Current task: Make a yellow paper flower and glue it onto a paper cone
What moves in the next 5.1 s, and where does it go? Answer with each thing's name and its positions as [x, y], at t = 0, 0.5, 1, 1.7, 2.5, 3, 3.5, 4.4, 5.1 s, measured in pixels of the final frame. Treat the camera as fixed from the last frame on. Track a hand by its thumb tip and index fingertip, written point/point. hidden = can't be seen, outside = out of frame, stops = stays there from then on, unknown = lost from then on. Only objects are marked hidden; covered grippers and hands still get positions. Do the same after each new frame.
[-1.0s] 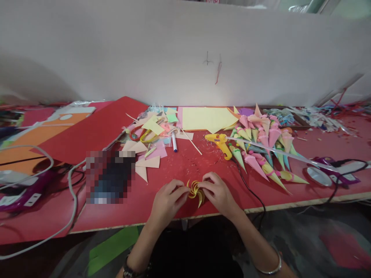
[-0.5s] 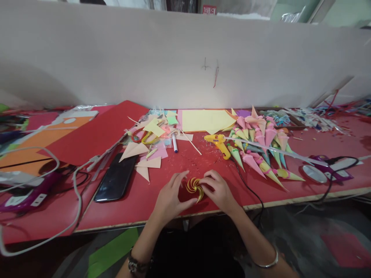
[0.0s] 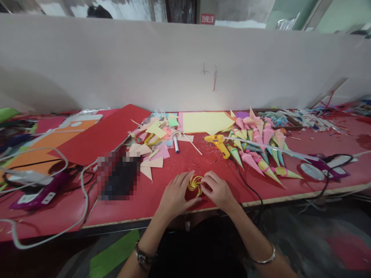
yellow paper flower: [195, 185] [193, 185] [193, 184] [196, 185] [193, 187] [192, 189] [192, 188] [192, 190] [184, 176]
peach paper cone: [154, 163] [154, 163] [154, 163] [154, 163] [154, 163] [154, 163] [154, 163] [157, 162] [163, 158]
left hand: [200, 197]/[194, 174] [192, 188]/[193, 172] [190, 186]/[191, 169] [188, 187]/[193, 171] [190, 187]/[191, 174] [191, 186]/[191, 175] [191, 186]/[192, 176] [152, 167]/[159, 160] [157, 161]/[161, 158]
right hand: [203, 184]/[201, 186] [202, 185]/[196, 182] [200, 187]/[200, 183] [197, 190]/[194, 172] [195, 192]/[192, 172] [197, 192]/[191, 174] [198, 191]/[191, 176] [196, 187]/[192, 177] [188, 168]/[189, 169]

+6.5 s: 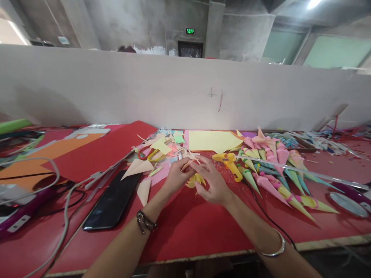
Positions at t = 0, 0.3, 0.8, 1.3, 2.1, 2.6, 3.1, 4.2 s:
peach paper cone: [187, 164] [186, 166] [191, 172] [198, 179] [195, 181] [182, 166] [178, 163] [186, 163]
yellow hot glue gun: [228, 161] [228, 161] [228, 161] [228, 161] [228, 161] [228, 161] [221, 153] [217, 157]
left hand: [195, 167]/[191, 172] [194, 168]/[191, 173] [190, 171]/[190, 172] [191, 172]/[194, 173] [198, 173]/[195, 177] [187, 164]/[183, 168] [186, 164]/[180, 161] [188, 164]/[189, 162]
right hand: [196, 183]/[189, 163] [197, 183]/[189, 163] [196, 183]/[189, 174] [195, 188]/[187, 180] [186, 194]/[183, 177] [235, 182]/[233, 184] [227, 159]/[225, 157] [211, 169]/[219, 165]

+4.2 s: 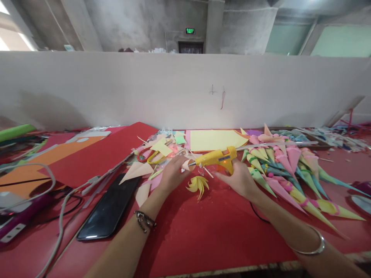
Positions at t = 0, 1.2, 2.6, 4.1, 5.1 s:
right hand: [214, 171]/[223, 167] [216, 174]/[220, 170] [229, 167]/[225, 156] [229, 167]/[225, 158] [228, 167]/[223, 159]

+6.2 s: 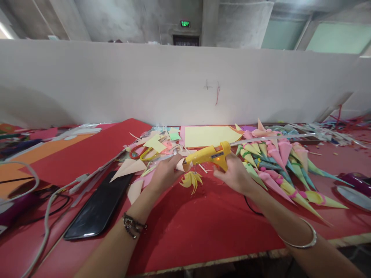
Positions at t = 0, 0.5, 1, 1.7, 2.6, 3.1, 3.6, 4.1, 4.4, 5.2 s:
yellow paper flower: [192, 179] [192, 179] [192, 179] [192, 179] [191, 183] [192, 183] [194, 183] [196, 178] [197, 171] [199, 166]
peach paper cone: [181, 164] [180, 166] [177, 161] [174, 158] [171, 157] [175, 158] [178, 160] [181, 162] [179, 162] [182, 163]
yellow hot glue gun: [211, 155] [210, 157] [219, 149] [224, 153] [227, 155] stops
left hand: [182, 166]/[183, 164] [179, 164]/[178, 166] [174, 162]/[175, 164] [175, 161]/[174, 163] [176, 158]/[173, 162] [184, 162]/[180, 166] [189, 166]/[184, 171] [193, 167]/[190, 169] [190, 165]/[191, 165] [195, 169]/[193, 159]
right hand: [216, 165]/[213, 161] [218, 166]/[209, 156] [223, 158]/[220, 148] [226, 161]/[233, 156] [188, 174]/[186, 175] [192, 177]/[191, 180] [200, 176]/[197, 177] [205, 171]/[203, 173] [207, 167]/[207, 168] [210, 162]/[211, 163]

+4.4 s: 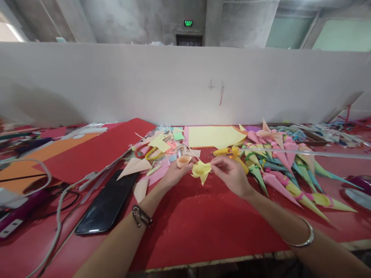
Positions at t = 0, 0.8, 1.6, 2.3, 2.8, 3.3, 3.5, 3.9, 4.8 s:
yellow paper flower: [202, 171] [204, 166] [201, 166] [210, 170] [210, 169] [211, 167] stops
peach paper cone: [184, 161] [187, 163] [183, 157] [189, 162] [193, 164] [190, 161] [192, 162] stops
left hand: [194, 165]/[195, 165] [200, 169]/[198, 159] [198, 163]/[193, 164] [202, 163]/[202, 162] [204, 164]/[207, 168] [203, 164]/[203, 160] [205, 168]/[205, 162] [208, 169]/[207, 166] [208, 169]/[206, 167]
right hand: [212, 166]/[211, 168] [215, 162]/[216, 163] [206, 177]/[206, 161] [206, 176]/[204, 167] [206, 175]/[205, 163] [207, 173]/[207, 161] [209, 172]/[207, 162] [208, 173]/[208, 163] [209, 173]/[205, 163]

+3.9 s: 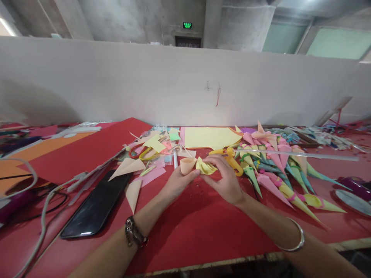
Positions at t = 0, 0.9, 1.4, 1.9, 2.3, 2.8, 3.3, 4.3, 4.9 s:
right hand: [202, 174]/[202, 164] [203, 174]/[199, 164] [202, 176]/[200, 163] [204, 173]/[199, 162] [199, 182]/[199, 161] [202, 176]/[200, 162] [205, 173]/[202, 165] [203, 177]/[196, 165] [205, 174]/[200, 166]

